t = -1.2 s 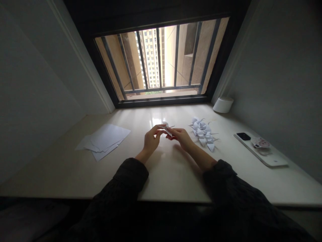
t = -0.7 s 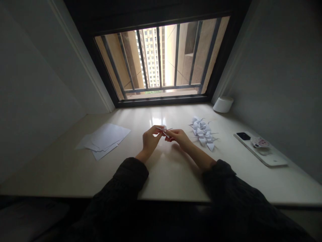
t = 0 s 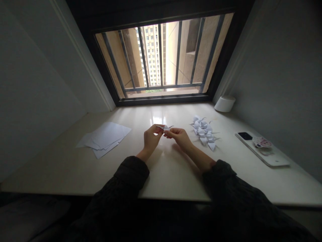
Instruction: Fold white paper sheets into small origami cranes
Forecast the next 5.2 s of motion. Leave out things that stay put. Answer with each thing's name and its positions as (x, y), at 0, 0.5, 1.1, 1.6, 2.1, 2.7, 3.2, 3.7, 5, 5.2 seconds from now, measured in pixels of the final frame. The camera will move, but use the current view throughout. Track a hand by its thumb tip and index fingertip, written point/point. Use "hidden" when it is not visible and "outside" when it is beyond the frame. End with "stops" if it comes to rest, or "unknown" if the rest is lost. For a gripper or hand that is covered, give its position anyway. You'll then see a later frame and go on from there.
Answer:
white origami crane: (167, 129) (166, 129) (162, 127) (165, 129) (165, 129) (164, 130) (165, 130) (187, 117) (193, 120) (193, 120)
left hand: (165, 131)/(165, 127) (164, 131)/(164, 127) (162, 129)/(161, 126) (164, 131)/(164, 128) (164, 131)/(164, 127) (162, 131)/(163, 128) (162, 131)/(164, 128) (169, 136)/(166, 126) (169, 137)/(170, 132) (169, 138)/(170, 133)
right hand: (165, 132)/(165, 135) (163, 133)/(166, 138) (169, 126)/(170, 128) (171, 126)/(171, 130) (171, 127)/(171, 130) (171, 127)/(172, 129) (171, 128)/(173, 130) (193, 113)/(195, 114) (195, 115)/(197, 115) (195, 115)/(196, 116)

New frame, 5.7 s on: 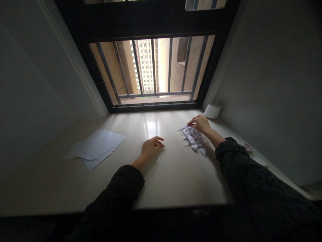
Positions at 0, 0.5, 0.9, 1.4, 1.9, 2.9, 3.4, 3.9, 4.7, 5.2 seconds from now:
white paper sheet: (101, 143) (101, 143) (101, 143) (99, 143) (135, 133) (151, 134) (149, 133) (148, 135) stops
left hand: (163, 146)/(164, 141) (162, 145)/(163, 141) (142, 138)/(142, 135) (111, 149)/(102, 145) (139, 130)/(137, 129) (147, 133)/(145, 131) (146, 133)/(145, 131) (147, 134)/(146, 133) stops
right hand: (189, 124)/(187, 124) (190, 115)/(191, 115) (152, 145)/(150, 141) (150, 151)/(147, 146) (146, 148)/(150, 139) (156, 136)/(156, 136) (155, 134)/(156, 133) (153, 136)/(154, 130) stops

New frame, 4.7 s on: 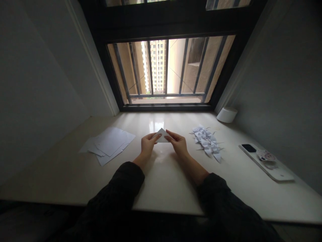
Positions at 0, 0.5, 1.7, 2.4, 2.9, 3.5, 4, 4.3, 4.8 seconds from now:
left hand: (161, 134)/(160, 133) (161, 135)/(161, 134) (162, 135)/(161, 137) (160, 133)/(157, 138) (158, 131)/(155, 140) (166, 138)/(166, 140) stops
right hand: (166, 137)/(167, 130) (166, 138)/(166, 132) (165, 137)/(165, 135) (164, 138)/(165, 141) (164, 138)/(165, 142) (168, 136)/(168, 140) (174, 132)/(174, 135) (176, 131)/(175, 134) (179, 130)/(178, 134)

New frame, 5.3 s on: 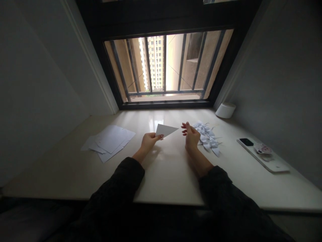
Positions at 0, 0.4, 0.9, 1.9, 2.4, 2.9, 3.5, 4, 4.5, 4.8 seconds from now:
left hand: (164, 135)/(163, 138) (163, 136)/(160, 138) (163, 133)/(162, 130) (156, 128)/(155, 129) (151, 127)/(151, 128) (148, 128)/(149, 130) (158, 128)/(156, 125) (159, 130)/(157, 130) (160, 130)/(160, 133) (161, 130)/(159, 135)
right hand: (188, 123)/(182, 124) (164, 137)/(166, 137) (167, 133)/(167, 135) (163, 135)/(164, 139) (161, 136)/(162, 140) (159, 137)/(161, 140) (162, 137)/(164, 140) (168, 131)/(167, 134) (169, 131)/(169, 128) (168, 133)/(166, 127)

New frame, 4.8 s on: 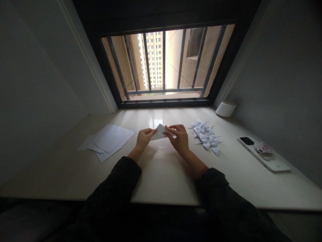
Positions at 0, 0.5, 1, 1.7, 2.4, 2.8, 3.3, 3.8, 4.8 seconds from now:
left hand: (159, 129)/(157, 134) (161, 134)/(160, 135) (154, 126)/(161, 129) (158, 131)/(159, 130) (152, 127)/(151, 125) (152, 130)/(151, 126) (151, 131)/(149, 126) (150, 130)/(151, 127) (161, 135)/(159, 129)
right hand: (166, 132)/(165, 126) (164, 134)/(166, 134) (167, 129)/(169, 134) (167, 130)/(168, 133) (175, 126)/(175, 126) (174, 127)/(174, 124) (172, 131)/(173, 128) (174, 130)/(173, 128) (166, 133)/(165, 124)

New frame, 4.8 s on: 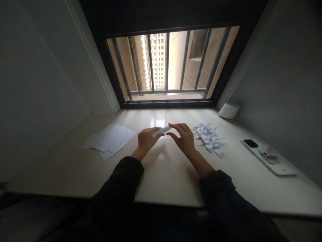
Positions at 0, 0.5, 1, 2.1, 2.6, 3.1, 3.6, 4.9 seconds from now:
white paper sheet: (163, 131) (161, 127) (163, 131) (162, 131) (165, 138) (163, 134) (163, 135) (168, 130)
left hand: (164, 135)/(162, 129) (161, 128)/(161, 128) (165, 132)/(165, 130) (166, 132)/(166, 131) (166, 135)/(165, 132) (162, 131)/(160, 126) stops
right hand: (169, 133)/(168, 124) (165, 133)/(166, 129) (169, 130)/(169, 128) (169, 129)/(168, 130) (166, 132)/(167, 135) (168, 131)/(167, 127) (169, 131)/(167, 128) (165, 132)/(165, 132)

